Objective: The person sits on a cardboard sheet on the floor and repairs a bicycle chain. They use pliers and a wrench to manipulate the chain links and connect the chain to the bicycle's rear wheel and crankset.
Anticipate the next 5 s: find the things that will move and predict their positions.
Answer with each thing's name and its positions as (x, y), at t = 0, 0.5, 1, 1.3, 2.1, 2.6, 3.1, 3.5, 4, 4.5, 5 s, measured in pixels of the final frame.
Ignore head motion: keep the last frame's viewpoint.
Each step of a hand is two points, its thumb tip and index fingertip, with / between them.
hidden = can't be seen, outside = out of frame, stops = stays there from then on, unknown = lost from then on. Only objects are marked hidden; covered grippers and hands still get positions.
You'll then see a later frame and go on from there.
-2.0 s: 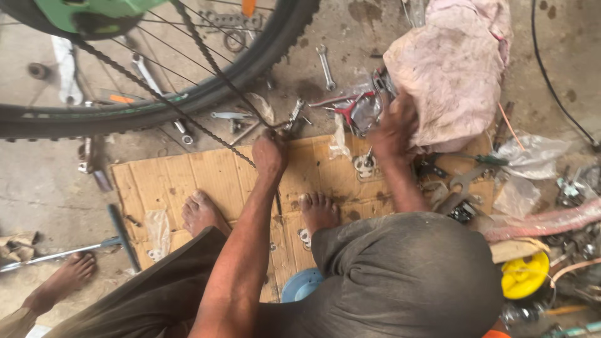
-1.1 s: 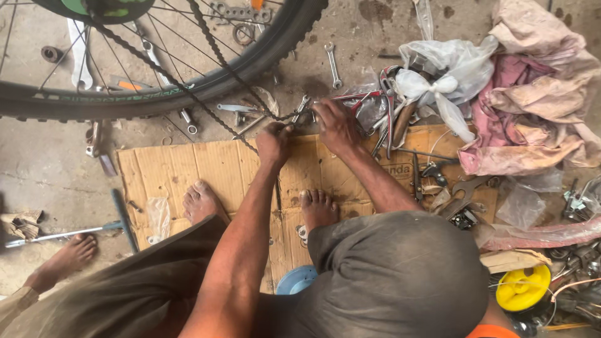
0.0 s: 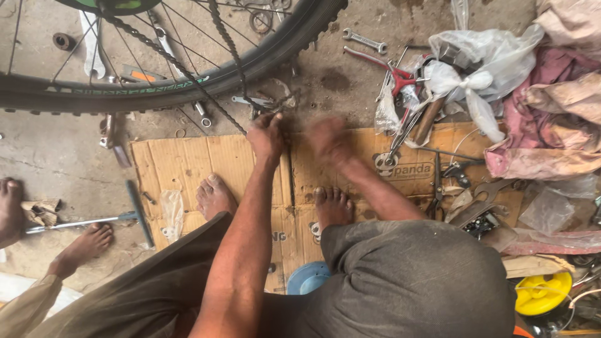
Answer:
bicycle chain: (246, 99) (264, 93) (265, 93) (269, 90) stops
knotted white plastic strip: (465, 89) (465, 89) (468, 83) (467, 88) (358, 110) (351, 120) (409, 105) (523, 145) stops
wooden-handled hammer: (428, 117) (436, 111) (444, 104) (454, 119) (347, 132) (348, 126) (409, 126) hidden hidden hidden (417, 152)
left hand: (279, 118)/(279, 118) (298, 113)/(293, 113) (299, 110)/(294, 113) (303, 109)/(299, 108) (306, 107)/(300, 108) (305, 108)/(299, 107) (306, 112)/(295, 114) (296, 117)/(288, 114) (291, 115)/(288, 115) (318, 132)/(317, 130) (334, 147)/(333, 144)
right hand: (320, 131)/(316, 126) (400, 109)/(407, 102) (436, 105)/(449, 99) (446, 109)/(439, 110) (339, 133)/(340, 120) (345, 123)/(348, 117) (411, 120)/(413, 118) (382, 49)/(380, 38) (393, 55)/(399, 55) (377, 79)/(382, 73) (358, 95)/(364, 74)

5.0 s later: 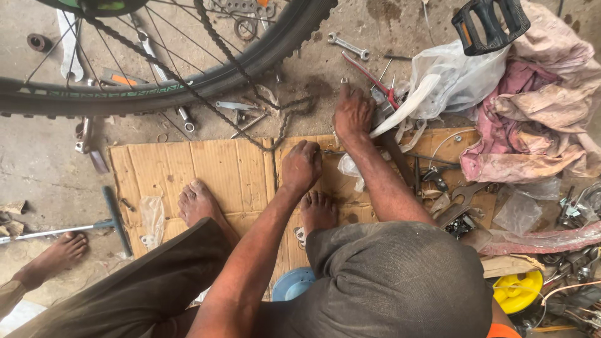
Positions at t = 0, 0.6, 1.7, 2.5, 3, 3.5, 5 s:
wooden-handled hammer: (394, 152) (394, 152) (394, 152) (390, 132) (386, 128) (366, 142) (396, 139)
small metal punch: (329, 152) (328, 138) (292, 107) (294, 108) (292, 105) (298, 111) (283, 100)
left hand: (319, 152)/(318, 148) (318, 142)/(321, 126) (297, 104)/(296, 95) (302, 109)/(301, 101) (301, 106)/(300, 100) (300, 113)/(302, 107) (293, 100)/(291, 101)
right hand: (342, 102)/(347, 82) (321, 140)/(321, 134) (428, 140)/(442, 131) (379, 140)/(392, 119) (377, 139)/(389, 119) (355, 144)/(362, 126) (334, 114)/(337, 106)

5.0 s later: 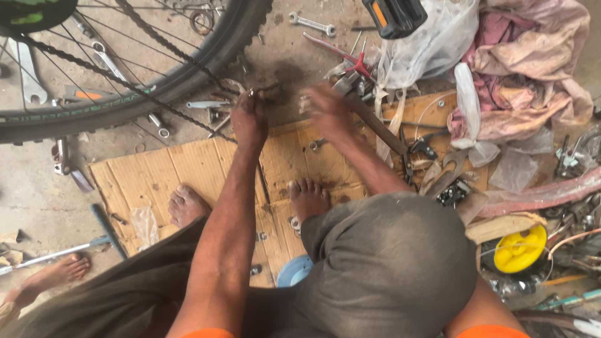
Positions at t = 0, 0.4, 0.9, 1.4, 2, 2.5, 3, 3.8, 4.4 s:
bicycle chain: (223, 88) (222, 100) (220, 92) (224, 96) (226, 103) (223, 103) (224, 104) (224, 94) (217, 94)
wooden-handled hammer: (370, 118) (370, 118) (370, 118) (370, 118) (370, 118) (370, 118) (370, 118) (354, 116) (338, 109)
small metal punch: (252, 94) (252, 94) (252, 94) (267, 90) (277, 76) (282, 90) (283, 90) (290, 95) hidden
left hand: (261, 92)/(260, 94) (254, 109)/(263, 119) (263, 93)/(262, 91) (275, 91)/(272, 84) (282, 83)/(278, 80) (290, 95)/(286, 90) (291, 95)/(287, 92) (294, 97)/(288, 100) (291, 99)/(289, 93)
right hand: (305, 100)/(306, 91) (271, 100)/(283, 100) (285, 98)/(292, 79) (293, 102)/(300, 103) (292, 101)/(301, 96) (291, 103)/(299, 100) (291, 102)/(299, 100) (352, 133)/(360, 114) (330, 127)/(345, 101)

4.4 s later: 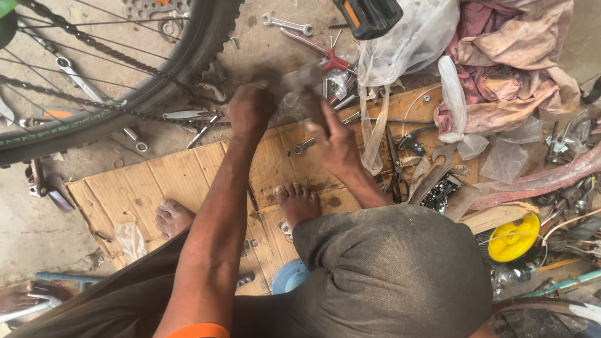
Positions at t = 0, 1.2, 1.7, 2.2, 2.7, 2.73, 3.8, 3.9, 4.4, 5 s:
bicycle chain: (193, 94) (229, 108) (224, 118) (223, 118) (198, 84) (199, 83) (221, 86) (222, 85) (222, 84) (223, 80)
wooden-handled hammer: (315, 105) (312, 150) stops
red Y-shaped wrench: (334, 62) (334, 62) (347, 69) (378, 73) (413, 78) stops
small clear plastic wrapper: (296, 101) (305, 91) (356, 62) hidden hidden hidden hidden hidden hidden hidden
left hand: (271, 94)/(268, 88) (291, 120)/(285, 113) (285, 129)/(283, 122) (280, 128)/(279, 122) (268, 123)/(269, 120) (266, 120)/(266, 118) (264, 106)/(262, 103) (265, 107)/(262, 104) (258, 102)/(255, 100) (289, 112)/(288, 113)
right hand: (311, 123)/(326, 95) (303, 94)/(298, 100) (368, 65)/(366, 69) (388, 76)/(386, 71) (281, 102)/(267, 92) (280, 97)/(267, 86) (293, 93)/(289, 83) (294, 97)/(291, 86) (306, 112)/(295, 111) (301, 117)/(299, 115)

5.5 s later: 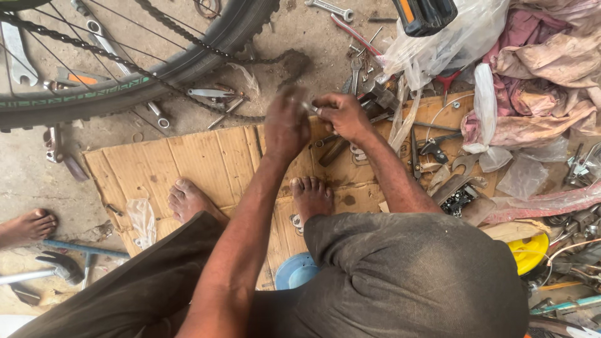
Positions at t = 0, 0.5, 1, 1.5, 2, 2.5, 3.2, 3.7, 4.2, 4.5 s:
bicycle chain: (249, 62) (238, 62) (240, 65) (237, 67) (237, 64) (238, 64) (234, 63) (222, 56) (232, 60) (219, 98)
wooden-handled hammer: (342, 146) (342, 146) (342, 146) (342, 146) (358, 127) (362, 128) (333, 95) (357, 111) (361, 128) (361, 128)
small metal punch: hidden (271, 68) (291, 69) (290, 71) (291, 70) (289, 66) (287, 81) (239, 60) hidden hidden
small silver spanner: (313, 109) (342, 108) (357, 112) (357, 112) (355, 111) (355, 111) hidden hidden hidden hidden
left hand: (302, 109)/(307, 94) (276, 76)/(277, 77) (292, 74)/(295, 62) (288, 77)/(289, 70) (290, 74)/(289, 69) (289, 76)/(285, 70) (282, 84)/(287, 69) (253, 77)/(238, 67) (283, 92)/(287, 78) (301, 136)/(308, 128)
right hand: (320, 112)/(316, 105) (345, 96)/(346, 91) (353, 121)/(367, 114) (351, 123)/(378, 111) (345, 116)/(365, 115) (353, 117)/(364, 113) (318, 114)/(328, 82) (355, 116)/(365, 108) (445, 86)/(451, 61) (348, 88)/(331, 52)

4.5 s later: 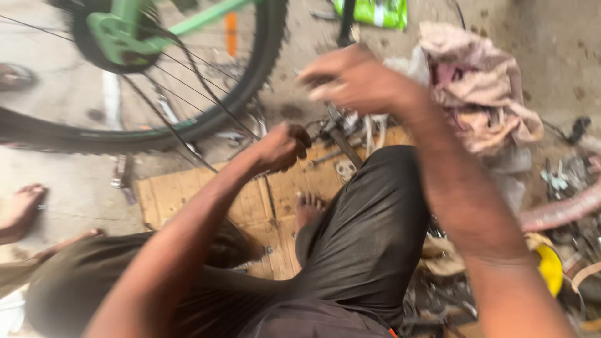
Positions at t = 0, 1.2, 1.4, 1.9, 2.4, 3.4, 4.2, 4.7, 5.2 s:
bicycle chain: (239, 127) (231, 125) (238, 127) (232, 118) (221, 100) (207, 92) (227, 93) (227, 101) (188, 84)
left hand: (298, 155)/(304, 152) (224, 138)/(225, 138) (227, 136)/(229, 137) (230, 123)/(234, 125) (214, 101)/(229, 108) (199, 97)/(214, 97) (225, 99)/(228, 97) (223, 104)/(237, 112) (218, 92)/(223, 95)
right hand: (314, 97)/(304, 82) (259, 127)/(260, 118) (250, 129)/(254, 121) (238, 123)/(243, 117) (228, 99)/(227, 93) (215, 90)/(213, 83) (236, 88)/(241, 93) (234, 103)/(232, 97) (225, 86)/(238, 90)

